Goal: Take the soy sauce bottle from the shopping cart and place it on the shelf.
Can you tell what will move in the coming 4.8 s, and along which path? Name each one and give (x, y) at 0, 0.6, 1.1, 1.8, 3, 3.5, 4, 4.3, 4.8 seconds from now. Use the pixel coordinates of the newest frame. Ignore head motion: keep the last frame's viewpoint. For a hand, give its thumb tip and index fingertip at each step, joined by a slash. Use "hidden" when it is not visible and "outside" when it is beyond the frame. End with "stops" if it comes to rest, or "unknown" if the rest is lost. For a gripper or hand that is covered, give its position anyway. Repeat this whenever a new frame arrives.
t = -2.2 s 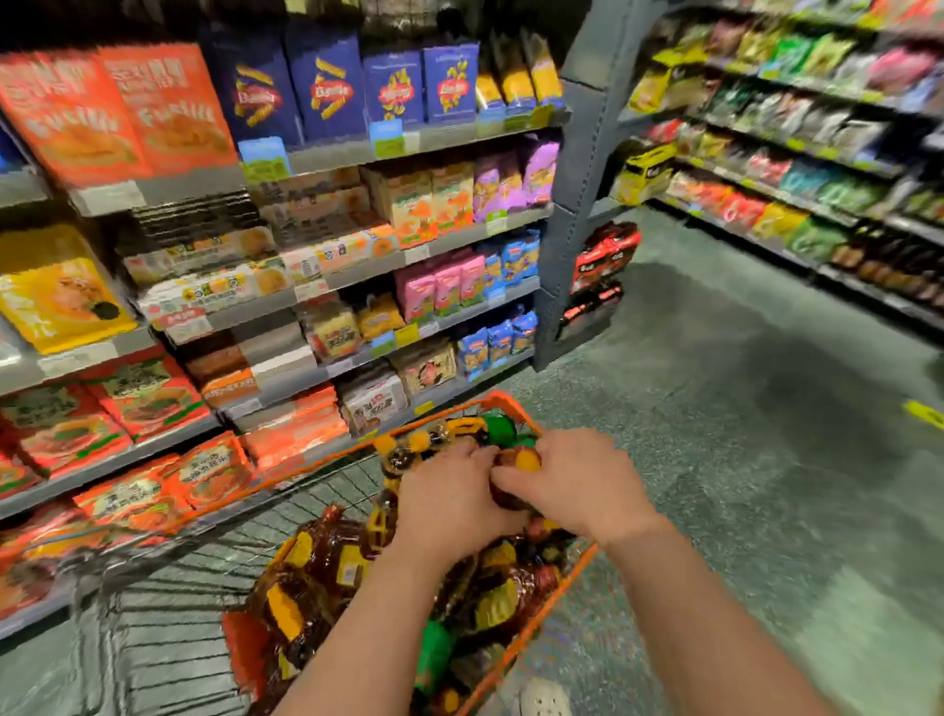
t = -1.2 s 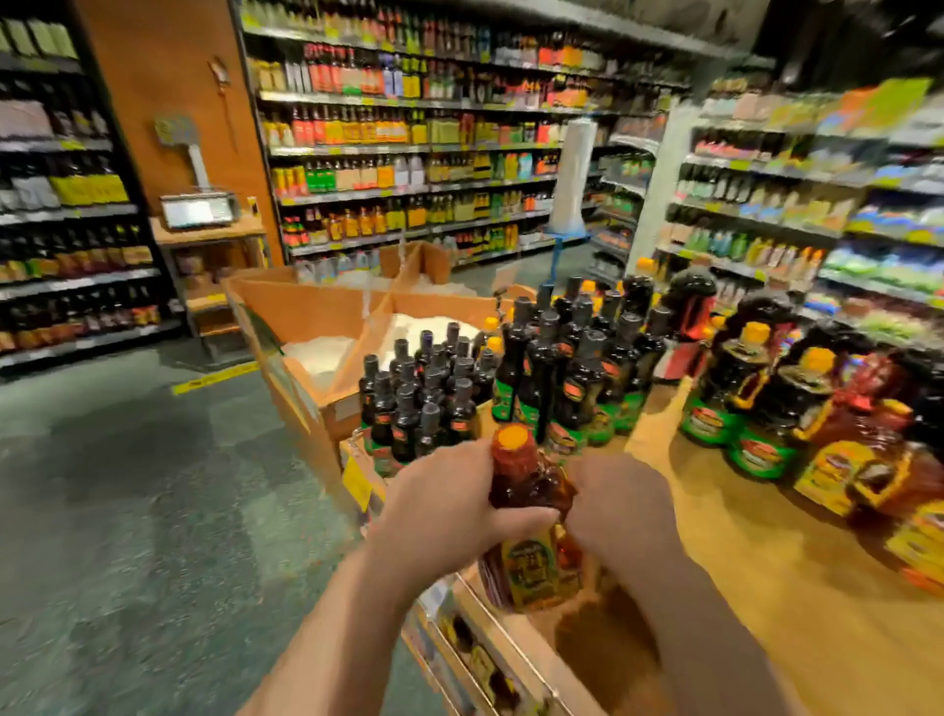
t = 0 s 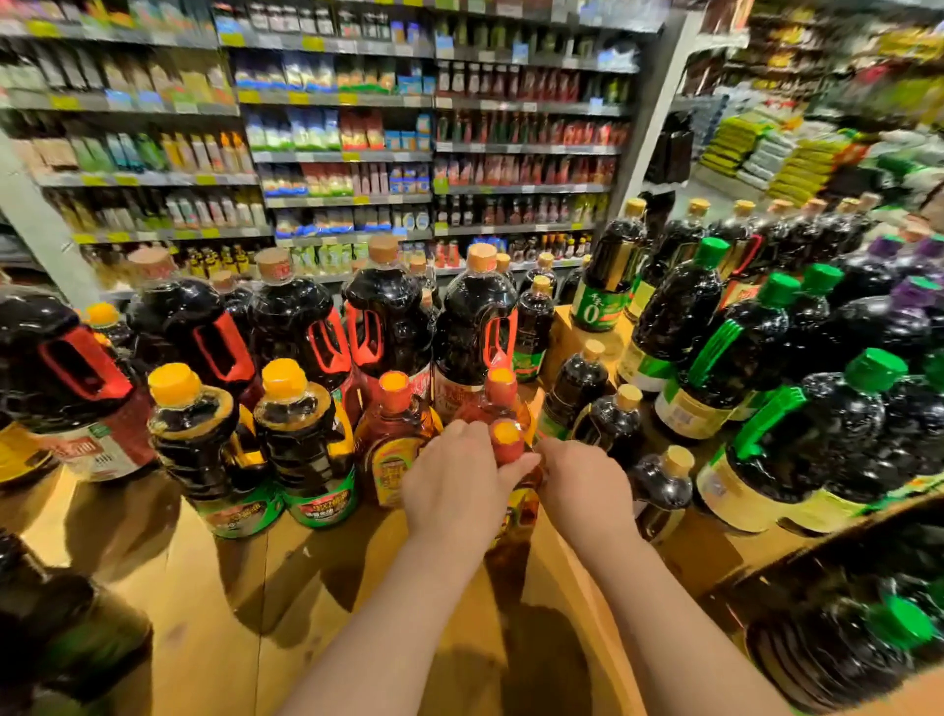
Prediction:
amber cooking wine bottle with red cap: (510, 487) (514, 487) (500, 458) stops
left hand: (542, 446)/(492, 448) (564, 456)/(508, 435) (483, 626)/(443, 623) unknown
right hand: (550, 461)/(540, 456) (560, 466)/(553, 444) (485, 631)/(488, 625) unknown

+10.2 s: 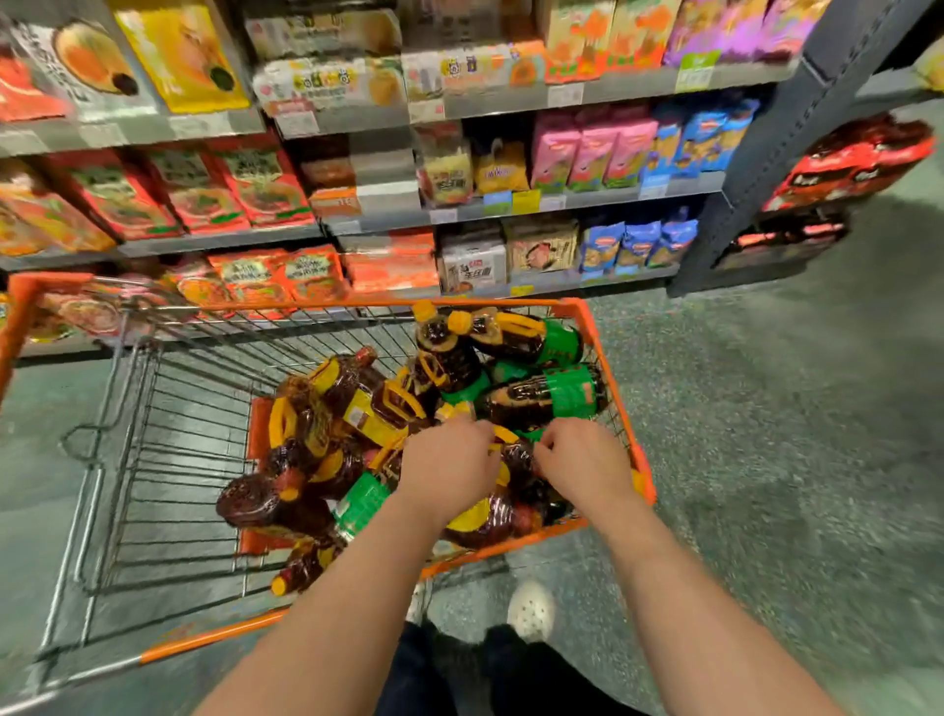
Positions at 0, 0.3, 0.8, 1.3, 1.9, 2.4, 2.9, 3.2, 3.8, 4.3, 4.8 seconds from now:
amber cooking wine bottle with red cap: (510, 458) (501, 453) (488, 448) (559, 477) hidden hidden hidden hidden hidden hidden hidden
left hand: (496, 446)/(484, 440) (489, 465)/(476, 459) (491, 485)/(484, 461) (570, 531)/(601, 427) unknown
right hand: (536, 442)/(548, 451) (522, 472)/(546, 464) (506, 463)/(529, 451) (579, 499)/(628, 494) unknown

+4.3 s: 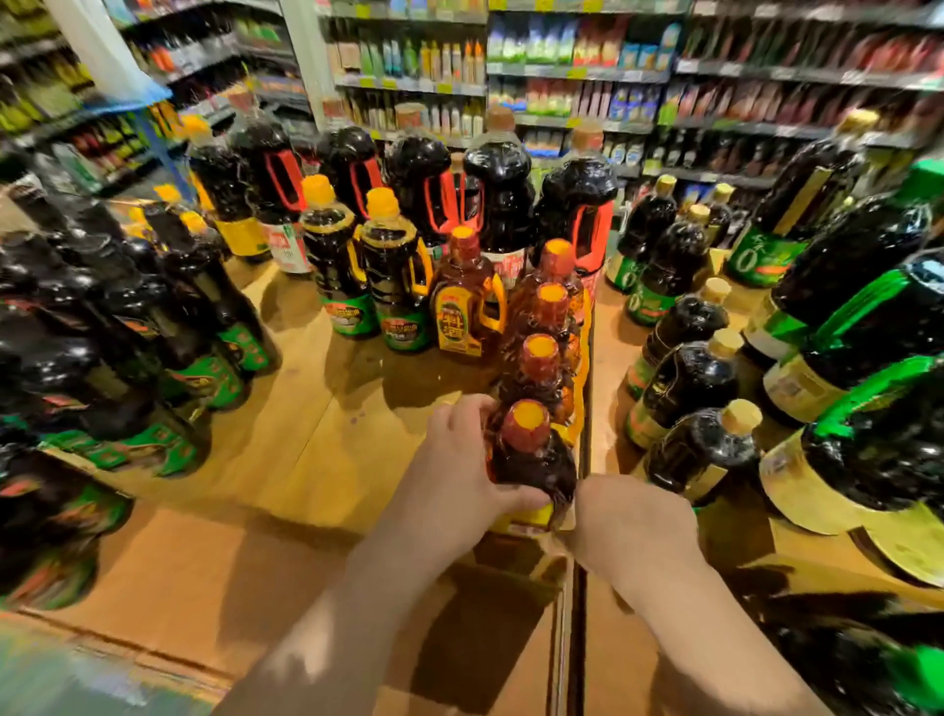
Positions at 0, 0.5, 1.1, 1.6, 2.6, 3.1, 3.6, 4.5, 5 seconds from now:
dark soy sauce bottle with yellow cap and green label: hidden hidden hidden hidden hidden hidden hidden (110, 654) (235, 369)
left hand: (554, 495)/(496, 395) outside/(90, 685) unknown
right hand: (543, 512)/(580, 500) outside unknown

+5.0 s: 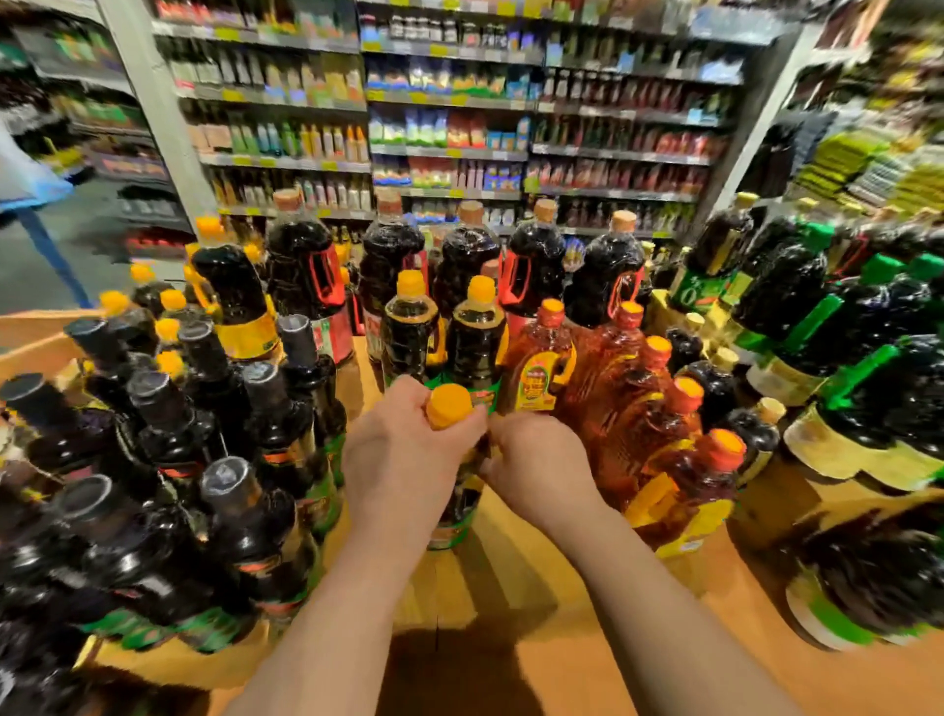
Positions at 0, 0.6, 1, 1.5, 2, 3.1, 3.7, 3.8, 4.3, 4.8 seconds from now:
dark soy sauce bottle with yellow cap and green label: (451, 472) (423, 390) (433, 386) (433, 386) hidden hidden hidden hidden hidden hidden
left hand: (483, 399)/(433, 426) (435, 327)/(403, 340) (458, 360)/(384, 328) (429, 485)/(424, 496) unknown
right hand: (477, 446)/(482, 432) (439, 374)/(451, 377) (474, 392)/(466, 391) (430, 507)/(445, 538) unknown

